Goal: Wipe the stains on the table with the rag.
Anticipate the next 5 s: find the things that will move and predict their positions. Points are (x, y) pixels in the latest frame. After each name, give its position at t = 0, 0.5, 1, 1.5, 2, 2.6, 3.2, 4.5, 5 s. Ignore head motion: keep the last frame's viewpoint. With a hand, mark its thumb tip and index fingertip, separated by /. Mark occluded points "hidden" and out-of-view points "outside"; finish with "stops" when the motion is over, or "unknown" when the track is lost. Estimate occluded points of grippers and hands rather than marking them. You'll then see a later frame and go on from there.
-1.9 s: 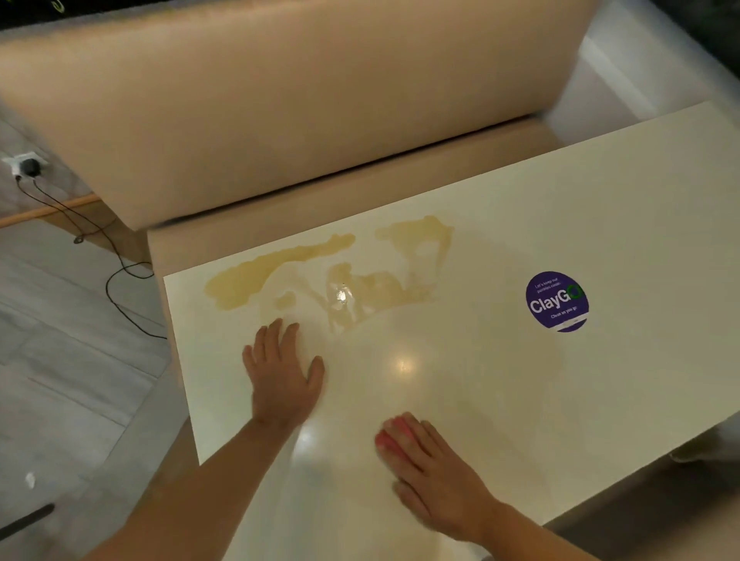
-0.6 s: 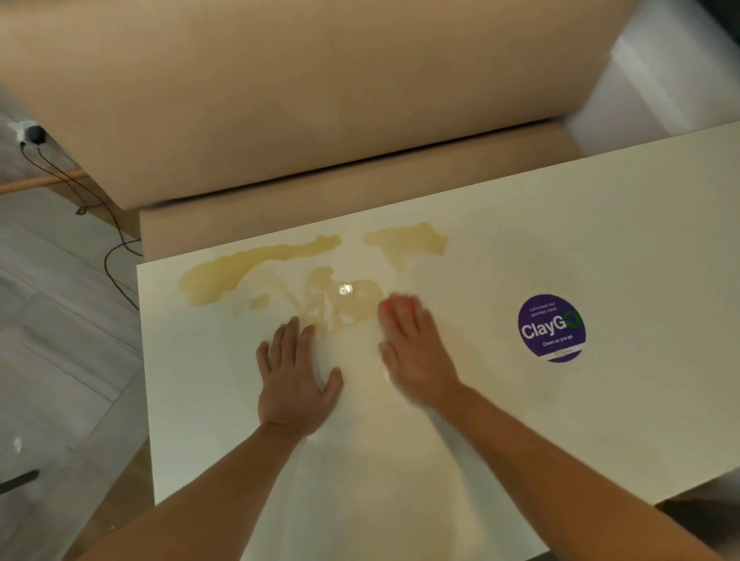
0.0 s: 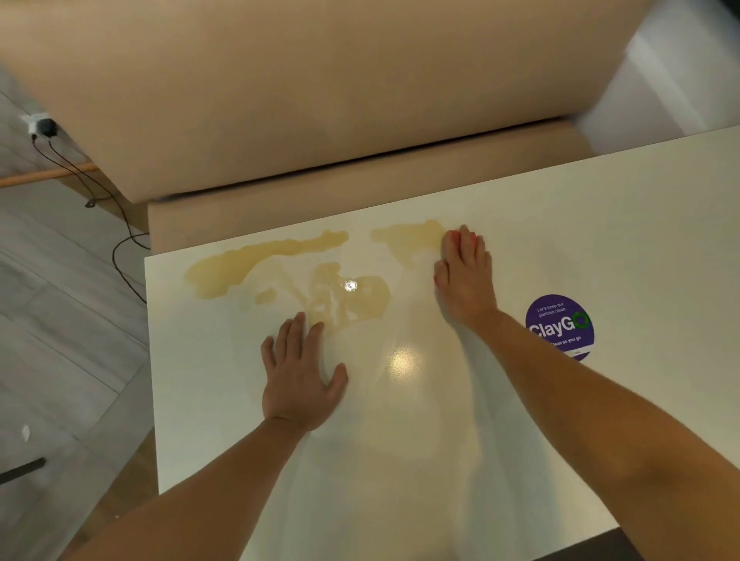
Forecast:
red rag: (462, 257) (465, 296) (433, 342) (422, 285) (498, 239) (489, 223) (455, 218) (408, 237) (384, 266)
right hand: (444, 266)/(451, 239) (448, 307)/(440, 277) (417, 360)/(403, 328) (402, 298)/(403, 265) (475, 239)/(493, 223) (472, 227)/(486, 211) (441, 231)/(447, 204) (395, 253)/(390, 223) (375, 278)/(362, 250)

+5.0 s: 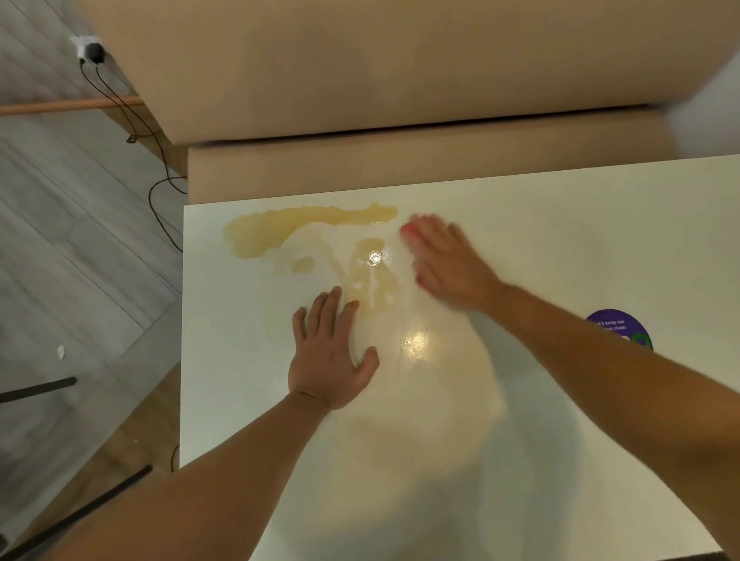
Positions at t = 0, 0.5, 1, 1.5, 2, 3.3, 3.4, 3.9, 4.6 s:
red rag: (432, 251) (429, 334) (456, 270) (517, 284) (441, 382) (341, 300) (341, 283) (328, 373) (323, 332)
left hand: (370, 350)/(350, 306) (371, 350)/(351, 305) (371, 350)/(350, 307) (372, 350)/(351, 306) (372, 350)/(351, 306) (274, 336)/(261, 297) (274, 336)/(261, 297) (271, 336)/(261, 297) (268, 333)/(260, 296)
right hand: (420, 263)/(411, 230) (409, 355)/(403, 314) (434, 279)/(442, 246) (500, 292)/(500, 257) (424, 404)/(413, 362) (326, 316)/(327, 279) (322, 293)/(330, 259) (309, 392)/(302, 353) (304, 346)/(299, 311)

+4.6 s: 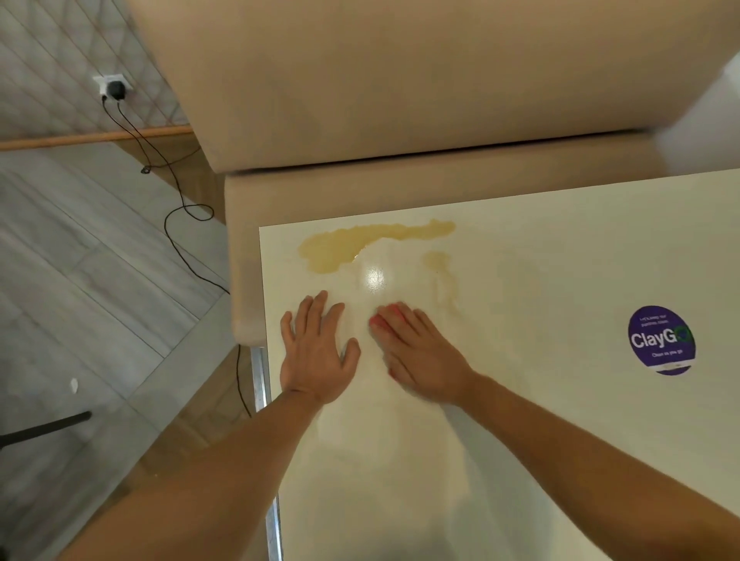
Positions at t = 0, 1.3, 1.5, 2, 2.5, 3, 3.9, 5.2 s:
red rag: (404, 338) (425, 364) (477, 308) (428, 344) (468, 242) (497, 296) (458, 241) (392, 312)
left hand: (350, 342)/(337, 308) (351, 343)/(338, 309) (351, 342)/(339, 309) (350, 342)/(338, 309) (352, 328)/(336, 295) (351, 327)/(337, 295) (350, 328)/(336, 294) (351, 322)/(336, 296)
right hand: (388, 352)/(377, 320) (410, 382)/(399, 346) (461, 318)/(454, 285) (413, 360)/(403, 326) (450, 248)/(459, 225) (480, 307)/(474, 274) (437, 248)/(443, 222) (443, 305)/(449, 278)

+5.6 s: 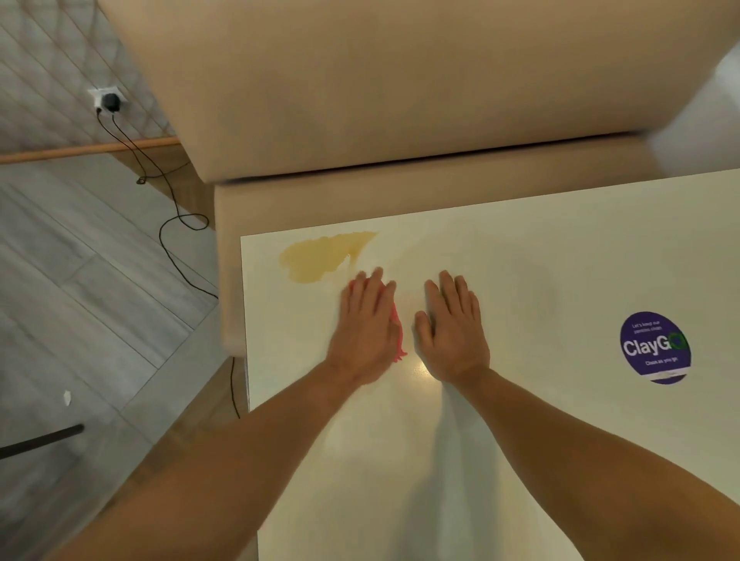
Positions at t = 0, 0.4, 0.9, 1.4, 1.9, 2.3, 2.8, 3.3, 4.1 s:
red rag: (376, 320) (305, 306) (310, 335) (294, 298) (290, 270) (333, 329) (301, 258) (319, 274) (319, 250)
left hand: (390, 318)/(386, 286) (317, 301)/(305, 273) (325, 340)/(312, 308) (312, 302)/(291, 275) (310, 272)/(287, 244) (355, 344)/(345, 304) (321, 259)/(301, 231) (339, 279)/(323, 248) (339, 253)/(317, 222)

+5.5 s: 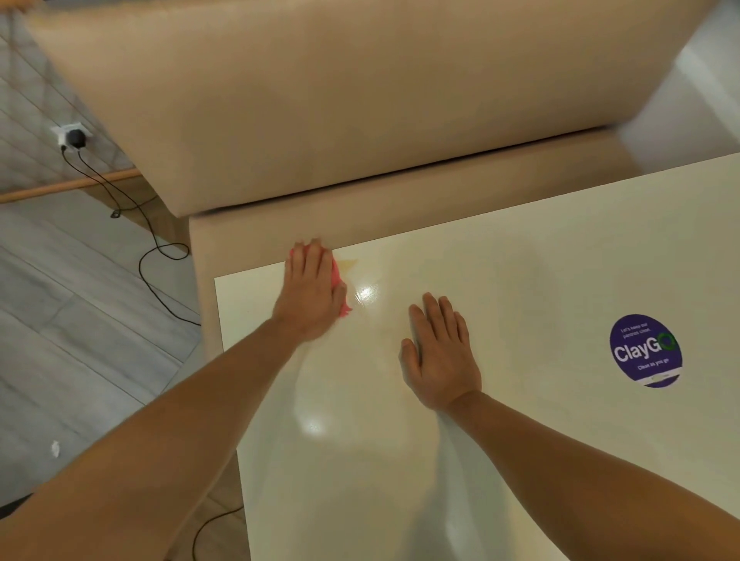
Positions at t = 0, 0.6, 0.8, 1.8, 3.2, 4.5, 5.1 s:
red rag: (320, 281) (347, 292) (354, 287) (359, 325) (461, 289) (472, 338) (400, 525)
left hand: (338, 285)/(324, 257) (365, 300)/(357, 272) (373, 295)/(362, 265) (288, 348)/(267, 317) (285, 348)/(267, 315) (272, 341)/(266, 315) (270, 349)/(265, 319)
right hand: (412, 342)/(417, 309) (413, 341)/(417, 307) (412, 341)/(417, 307) (344, 318)/(352, 286) (434, 293)/(449, 265) (453, 350)/(446, 311) outside/(366, 515)

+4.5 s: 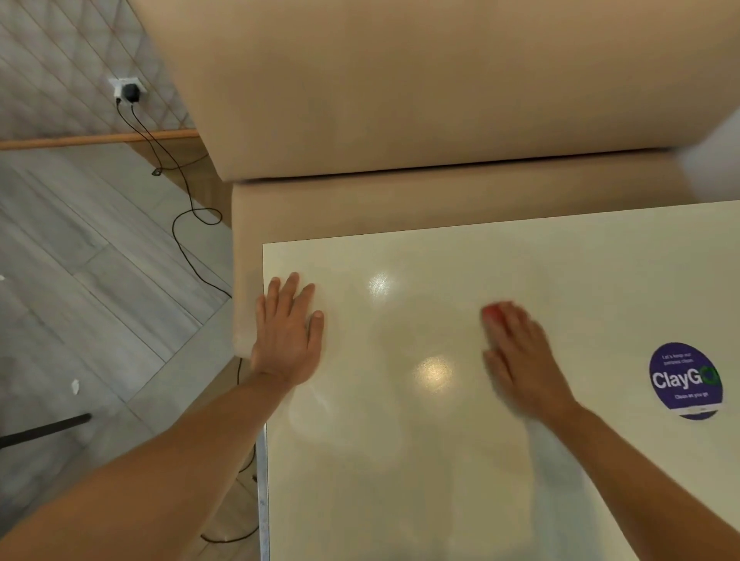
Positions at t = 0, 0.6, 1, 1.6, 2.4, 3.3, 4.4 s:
red rag: (511, 340) (416, 510) (396, 376) (423, 390) (385, 429) (367, 473) outside
left hand: (313, 313)/(309, 287) (310, 321)/(307, 290) (274, 403)/(275, 370) (263, 448)/(271, 422) (259, 395)/(274, 378) (296, 443)/(292, 412) (403, 499)/(383, 444)
right hand: (490, 349)/(487, 310) (399, 547)/(384, 494) (371, 393)/(380, 351) (402, 403)/(404, 359) (361, 447)/(364, 399) (344, 500)/(344, 447) outside

